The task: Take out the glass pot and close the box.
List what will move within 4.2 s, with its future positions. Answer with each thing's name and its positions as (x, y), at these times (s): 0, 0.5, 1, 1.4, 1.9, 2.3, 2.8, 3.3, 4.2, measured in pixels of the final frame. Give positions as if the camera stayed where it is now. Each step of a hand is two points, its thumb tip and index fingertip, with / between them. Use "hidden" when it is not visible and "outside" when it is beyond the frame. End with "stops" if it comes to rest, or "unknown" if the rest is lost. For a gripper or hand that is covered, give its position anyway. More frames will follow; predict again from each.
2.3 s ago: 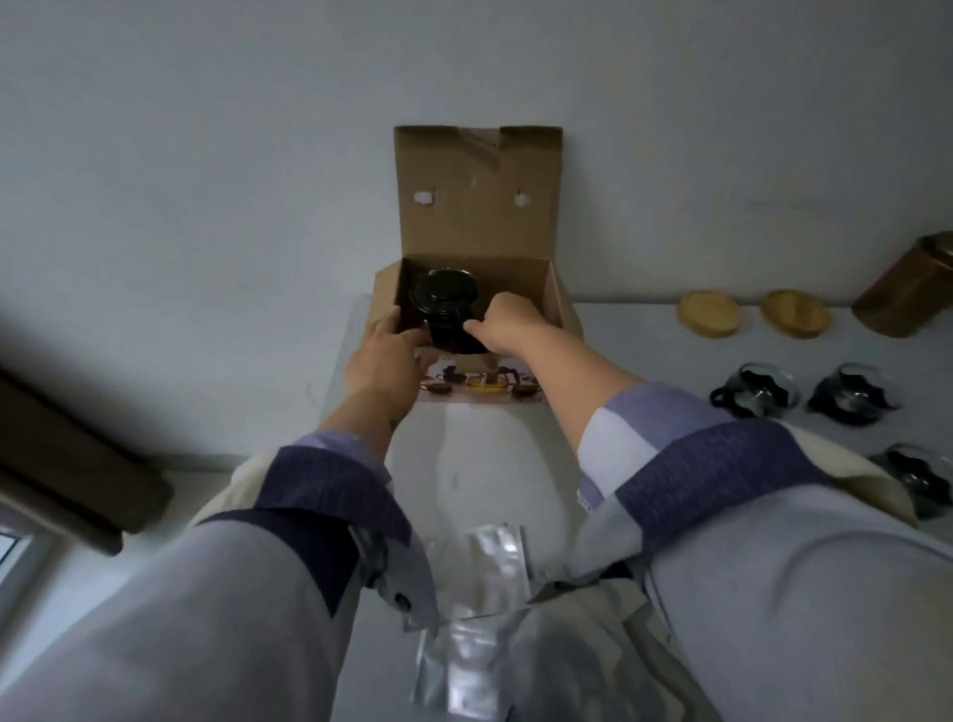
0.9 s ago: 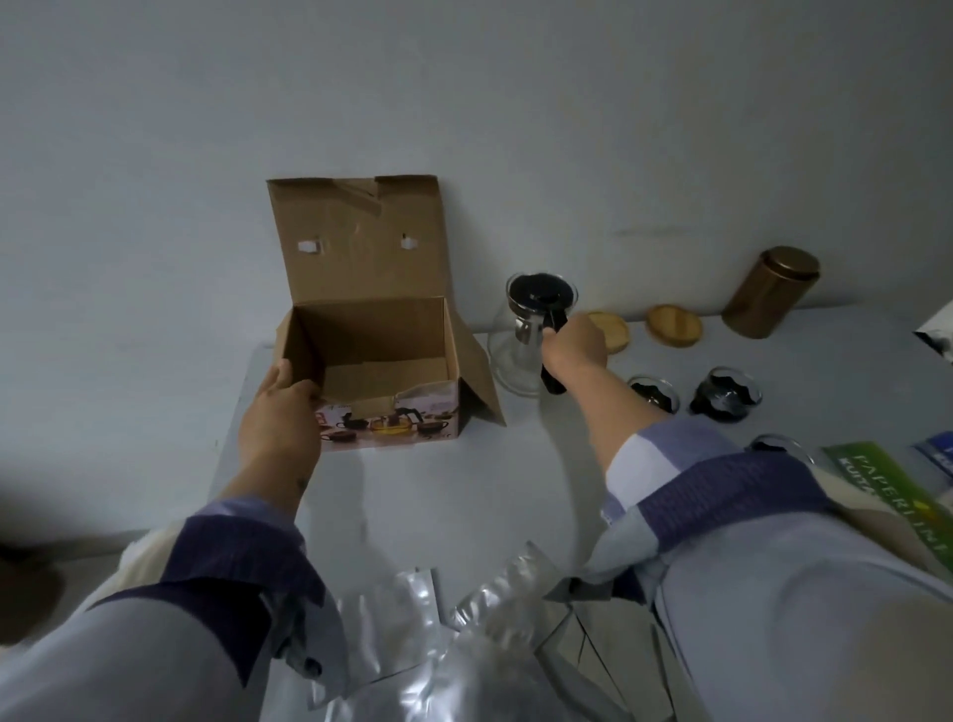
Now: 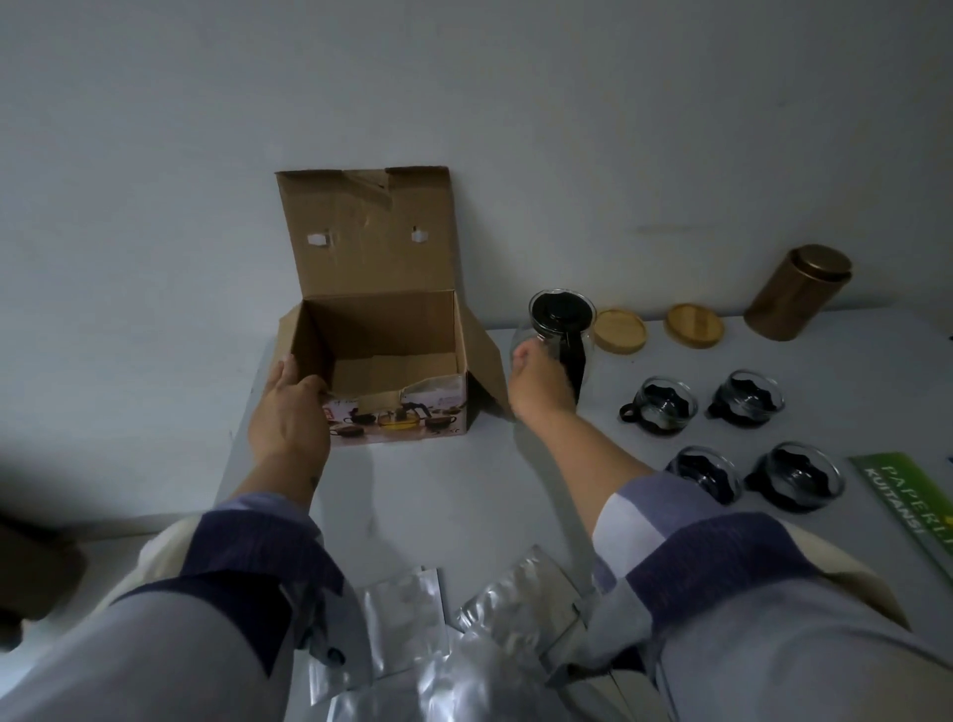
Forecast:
red cardboard box: (387, 357) (329, 382) (341, 375) (348, 374) (357, 369) (356, 371) stops
left hand: (314, 402)/(324, 390) (247, 436)/(258, 420) (199, 408)/(163, 398) (259, 377)/(248, 348) (266, 394)/(246, 358) (273, 381)/(256, 347) (244, 393)/(242, 358) (241, 389)/(254, 360) (260, 401)/(265, 373)
right hand: (522, 357)/(520, 353) (488, 369)/(514, 372) (389, 390)/(393, 340) (394, 389)/(400, 353) (397, 271)/(430, 250) (399, 317)/(425, 267) (412, 373)/(404, 344) (412, 376)/(405, 344) (375, 440)/(352, 401)

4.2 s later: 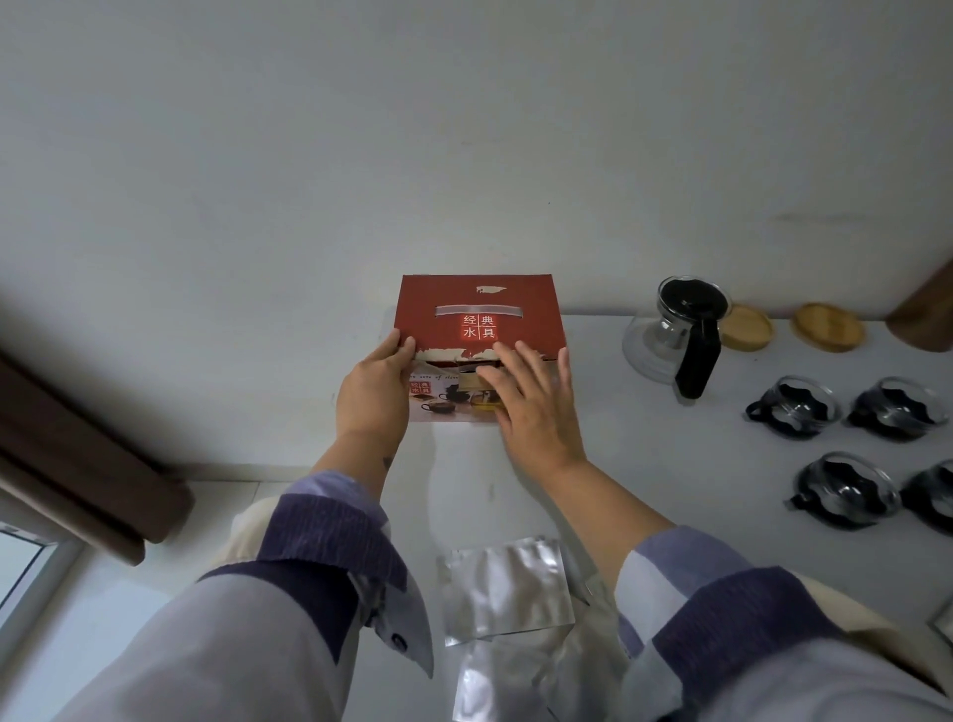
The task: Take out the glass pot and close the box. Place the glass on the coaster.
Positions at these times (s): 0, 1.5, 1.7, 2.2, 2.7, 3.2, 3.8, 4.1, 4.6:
red cardboard box: (478, 347) (480, 336) (480, 320) (481, 311) (473, 310) stops
light wooden coaster: (746, 325) (746, 325) (746, 325) (746, 325) (746, 325) (746, 325) (739, 324) (751, 348) (754, 372)
left hand: (407, 358)/(410, 334) (416, 335)/(418, 317) (403, 328)/(417, 298) (439, 319)/(438, 280) (653, 405)/(643, 360) (708, 434)/(678, 398) stops
right hand: (504, 408)/(488, 368) (538, 361)/(522, 310) (545, 341)/(521, 291) (554, 328)/(538, 280) (753, 341)/(735, 319) (792, 347)/(782, 352) (758, 339)/(762, 348) (779, 350)/(772, 359) (802, 376)/(796, 376)

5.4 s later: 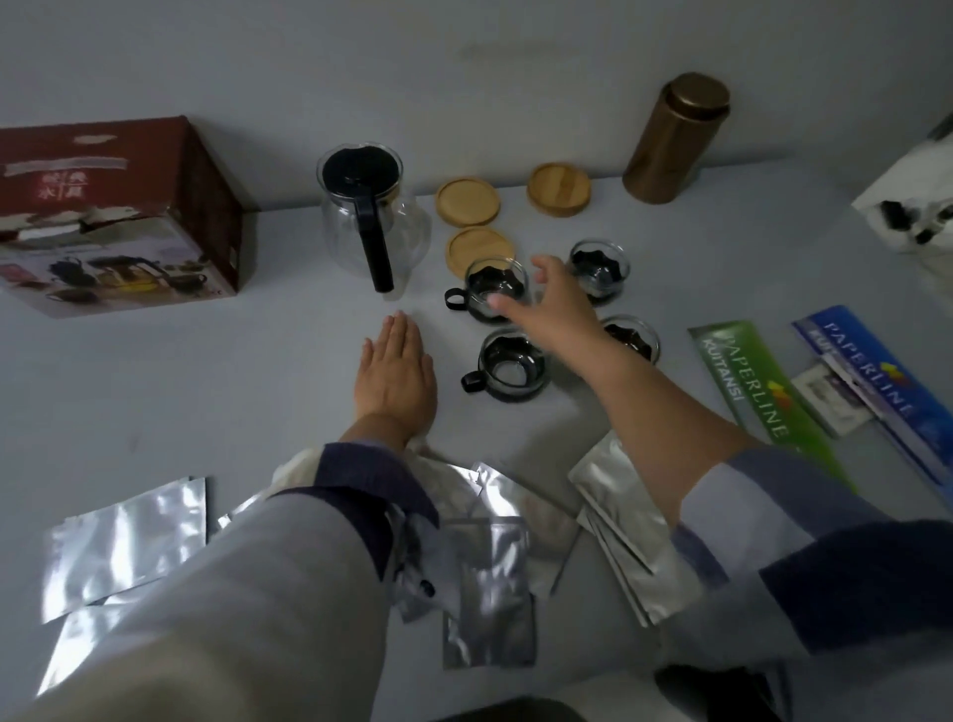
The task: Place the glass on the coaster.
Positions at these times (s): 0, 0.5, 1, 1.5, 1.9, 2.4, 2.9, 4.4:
glass cup with black handle: (512, 365) (515, 363) (508, 255) (482, 180) (470, 184) stops
glass cup with black handle: (494, 289) (494, 289) (494, 289) (494, 289) (494, 289) (494, 289) (494, 289) (484, 240)
left hand: (424, 352)/(405, 314) (436, 368)/(415, 327) (451, 349)/(430, 312) (450, 348)/(430, 317) (448, 349)/(427, 316) stops
right hand: (493, 295)/(530, 258) (483, 399)/(541, 339) (487, 286)/(529, 231) (458, 203)/(500, 169) (446, 208)/(490, 170) (459, 219)/(505, 184) (469, 315)/(513, 276) (503, 239)/(529, 205)

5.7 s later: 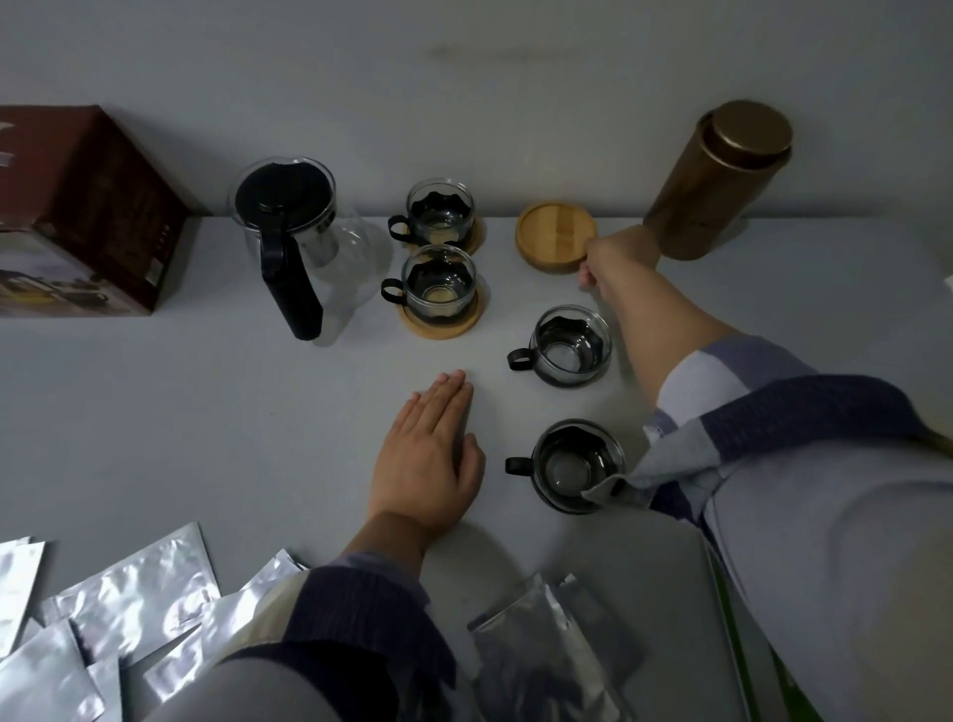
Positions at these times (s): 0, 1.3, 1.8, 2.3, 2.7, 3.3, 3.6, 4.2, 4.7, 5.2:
striped wooden coaster: (555, 234) (564, 304) stops
glass cup with black handle: (575, 466) (575, 466) (577, 464) (599, 355) (579, 229) (563, 217) stops
glass cup with black handle: (569, 345) (569, 345) (569, 345) (569, 345) (569, 345) (569, 345) (569, 345) (574, 355) (594, 276) (578, 287)
right hand: (593, 253)/(590, 262) (620, 372)/(626, 363) (533, 504)/(604, 435) (565, 394)/(626, 324) (553, 259)/(605, 206) (536, 243)/(607, 189) (546, 287)/(610, 240) (537, 389)/(587, 340) (565, 307)/(615, 261) (549, 323)/(606, 264)

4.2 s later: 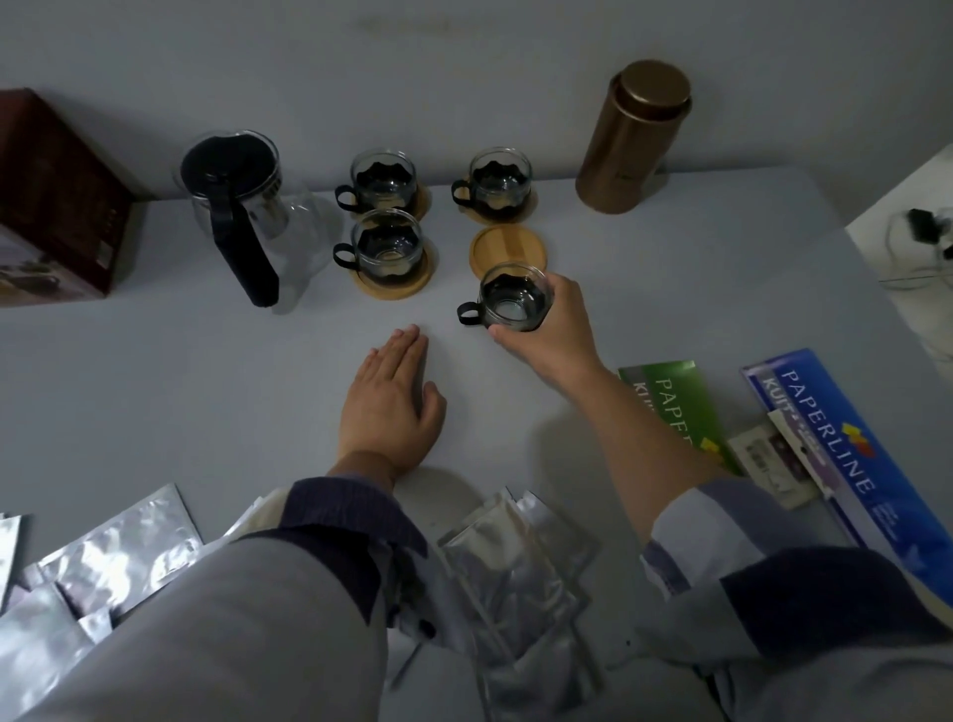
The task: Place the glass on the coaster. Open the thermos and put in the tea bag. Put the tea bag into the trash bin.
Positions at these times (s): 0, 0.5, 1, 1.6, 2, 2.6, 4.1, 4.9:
glass cup with black handle: (515, 298) (527, 226) (516, 239) (511, 232) stops
bronze thermos lid: (654, 86) (654, 86) (654, 86) (634, 86) (628, 83) (650, 51) (627, 271) (627, 271)
bunch of silver foil tea bags: (506, 588) (506, 588) (506, 588) (506, 588) (506, 588) (506, 588) (506, 588) (482, 553)
left hand: (432, 381)/(418, 331) (433, 381)/(419, 329) (432, 381)/(415, 332) (623, 159)/(564, 114) (644, 156)/(601, 115) (647, 163)/(599, 117) (465, 303)/(456, 256) (342, 696)/(298, 549)
right hand: (485, 332)/(528, 286) (503, 256)/(546, 213) (491, 272)/(540, 218) (641, 80)/(632, 43) (621, 87)/(615, 58) (662, 33)/(646, 8) (529, 376)/(540, 321) (473, 646)/(544, 529)

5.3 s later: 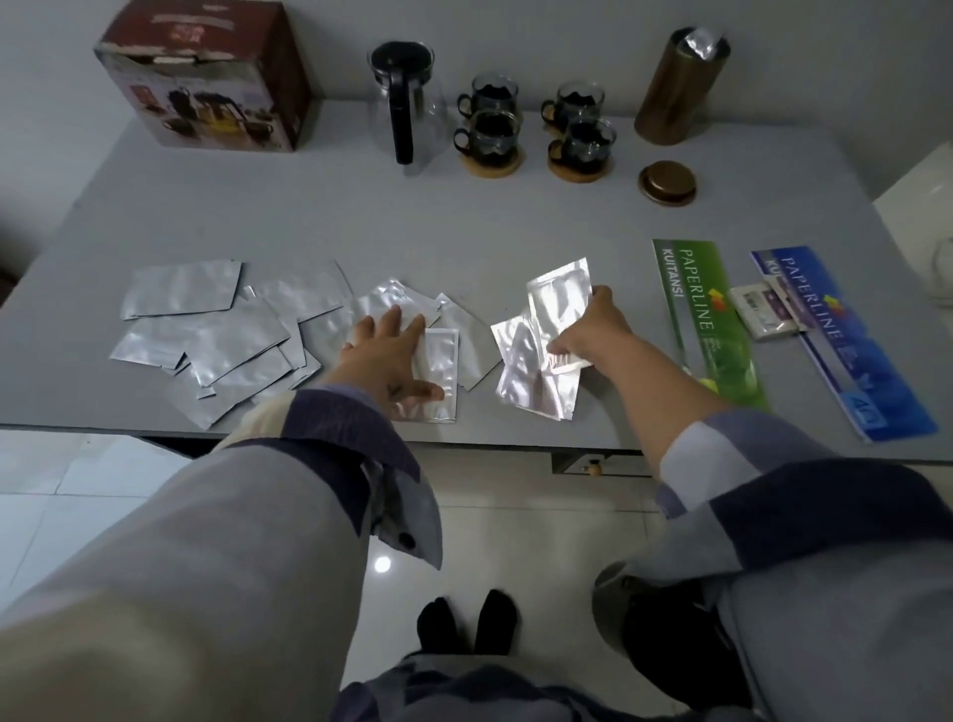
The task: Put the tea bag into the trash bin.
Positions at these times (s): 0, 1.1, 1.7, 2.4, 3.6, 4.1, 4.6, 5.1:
bunch of silver foil tea bags: (548, 330) (369, 333) (308, 288) (253, 324) (234, 321) (315, 303) (576, 307) outside
left hand: (443, 392)/(421, 310) (342, 375)/(314, 316) (244, 308)/(233, 279) (237, 359)/(214, 316) (242, 379)/(203, 327) (264, 336)/(194, 317) (507, 329)/(486, 306) (862, 567)/(828, 537)
right hand: (553, 347)/(593, 296) (377, 346)/(423, 329) (321, 281)/(364, 274) (277, 302)/(316, 281) (234, 353)/(278, 312) (312, 334)/(353, 321) (568, 343)/(584, 349) (938, 618)/outside

